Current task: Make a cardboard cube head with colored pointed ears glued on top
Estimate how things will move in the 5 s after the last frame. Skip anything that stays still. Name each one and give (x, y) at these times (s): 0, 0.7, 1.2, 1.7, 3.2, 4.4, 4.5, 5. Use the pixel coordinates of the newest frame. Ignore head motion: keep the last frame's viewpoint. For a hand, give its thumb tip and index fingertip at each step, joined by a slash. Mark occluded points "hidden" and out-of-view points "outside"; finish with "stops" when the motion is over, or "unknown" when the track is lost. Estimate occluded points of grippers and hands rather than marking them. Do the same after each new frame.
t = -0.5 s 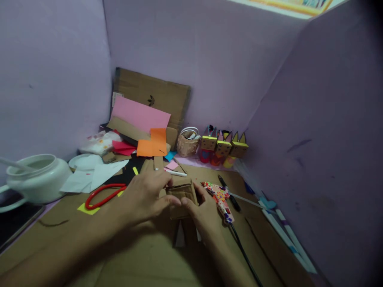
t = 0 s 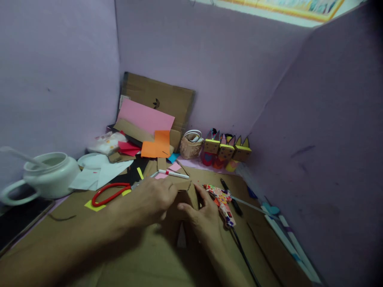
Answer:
small cardboard cube: (184, 198) (188, 196) (190, 196) (180, 203) (179, 214) (161, 182) (163, 182) (167, 192)
floral-patterned hot glue gun: (220, 199) (220, 199) (220, 199) (220, 199) (220, 199) (220, 199) (220, 199) (230, 186)
left hand: (165, 196)/(171, 197) (176, 195)/(173, 200) (168, 189)/(171, 195) (180, 204)/(177, 181) (175, 211)/(179, 193) (161, 180)/(156, 175) (162, 181)/(156, 176) (168, 196)/(165, 175)
right hand: (179, 203)/(188, 182) (182, 201)/(193, 181) (191, 192)/(199, 179) (186, 195)/(192, 181) (204, 188)/(209, 191) (253, 208)/(252, 216) (248, 207)/(248, 215) (217, 203)/(217, 201)

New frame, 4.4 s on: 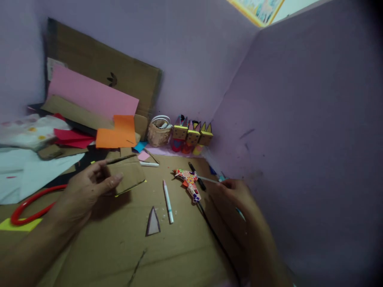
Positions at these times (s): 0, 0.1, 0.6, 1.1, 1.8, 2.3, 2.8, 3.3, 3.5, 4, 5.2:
small cardboard cube: (127, 175) (129, 174) (134, 184) (140, 190) (139, 191) (140, 190) (141, 190) (142, 183) (142, 183) (140, 182) (138, 189)
floral-patterned hot glue gun: (188, 180) (188, 180) (197, 169) (171, 192) (170, 194) (171, 194) (172, 193) (174, 191) (176, 190) (177, 186) hidden
left hand: (127, 173)/(120, 168) (127, 173)/(120, 169) (136, 189)/(131, 167) (141, 195)/(136, 168) (144, 196)/(140, 170) (142, 196)/(140, 170) (141, 195)/(140, 170) (140, 195)/(140, 169) (140, 195)/(139, 169) (140, 194)/(136, 168) (231, 203)/(228, 195)
right hand: (215, 183)/(214, 189) (211, 183)/(211, 190) (187, 185)/(187, 183) (169, 206)/(166, 197) (168, 208)/(164, 202) (169, 206)/(165, 202) (169, 207)/(166, 203) (171, 204)/(168, 201) (172, 203)/(169, 197) (173, 201)/(169, 196) unknown

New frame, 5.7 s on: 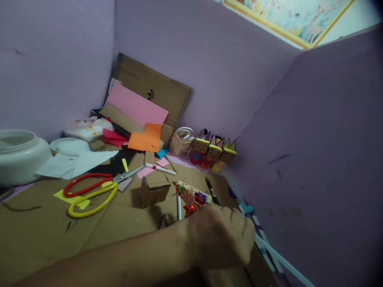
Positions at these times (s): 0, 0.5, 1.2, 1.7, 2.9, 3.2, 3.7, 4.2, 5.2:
floral-patterned hot glue gun: hidden (202, 194) (180, 204) (180, 205) (180, 205) (183, 203) (185, 203) (188, 202) (190, 200)
left hand: (243, 234)/(239, 235) (171, 202)/(176, 183) (151, 197)/(152, 171) (150, 199)/(154, 172) (151, 199)/(154, 172) (153, 200)/(153, 176) stops

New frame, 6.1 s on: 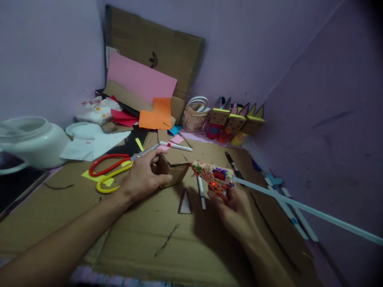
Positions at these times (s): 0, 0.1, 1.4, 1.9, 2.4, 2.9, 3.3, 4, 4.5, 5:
small cardboard cube: (174, 168) (173, 168) (172, 180) (172, 179) (174, 182) (175, 181) (175, 182) stops
floral-patterned hot glue gun: (213, 175) (213, 176) (214, 177) (215, 177) (212, 179) (209, 180) (210, 182) (207, 183) (203, 184) (215, 175)
left hand: (172, 176)/(168, 154) (171, 176)/(168, 153) (176, 171)/(175, 165) (178, 177)/(175, 165) (178, 178)/(176, 166) (176, 183)/(178, 164) (173, 184)/(176, 164) (172, 187)/(178, 162) (171, 188)/(176, 159) (171, 191)/(174, 155)
right hand: (209, 191)/(206, 187) (209, 191)/(206, 188) (208, 193)/(204, 191) (210, 192)/(206, 189) (208, 193)/(204, 190) (205, 192)/(201, 185) (205, 193)/(201, 186) (203, 196)/(198, 188) (199, 195)/(194, 186) (206, 189)/(203, 186)

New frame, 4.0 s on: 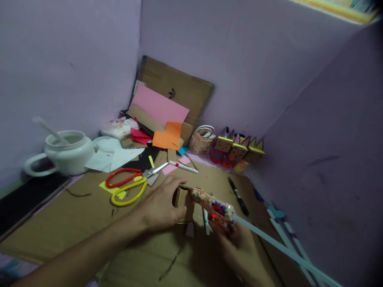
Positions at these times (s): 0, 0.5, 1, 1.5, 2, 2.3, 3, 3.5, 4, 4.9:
small cardboard cube: (184, 204) (184, 205) (185, 205) (182, 193) (184, 195) (184, 196) (184, 195) (183, 194) (180, 193) (179, 193)
floral-patterned hot glue gun: (213, 207) (209, 207) (223, 200) (225, 187) (223, 194) stops
left hand: (183, 207)/(188, 183) (182, 208)/(187, 180) (181, 210)/(185, 176) (178, 202)/(184, 177) (178, 200)/(184, 184) (179, 199)/(186, 184) (177, 197)/(186, 190) (176, 197)/(180, 190) (176, 196)/(182, 187) (176, 194)/(182, 184)
right hand: (209, 219)/(205, 211) (206, 218)/(201, 208) (214, 213)/(211, 209) (222, 195)/(222, 196) (206, 203)/(208, 186) (191, 202)/(190, 195) (194, 200)/(188, 198) (193, 199)/(184, 194) (184, 195)/(181, 193) (185, 195)/(183, 196)

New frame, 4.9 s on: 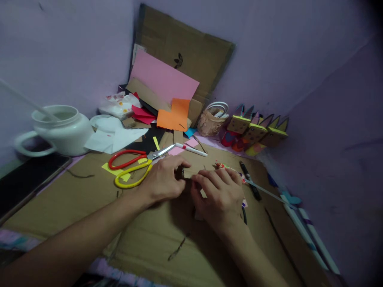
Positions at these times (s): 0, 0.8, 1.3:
left hand: (184, 178)/(190, 167) (191, 176)/(190, 167) (192, 178)/(190, 167)
right hand: (194, 179)/(192, 180) (218, 176)/(216, 169) (196, 181)/(199, 163)

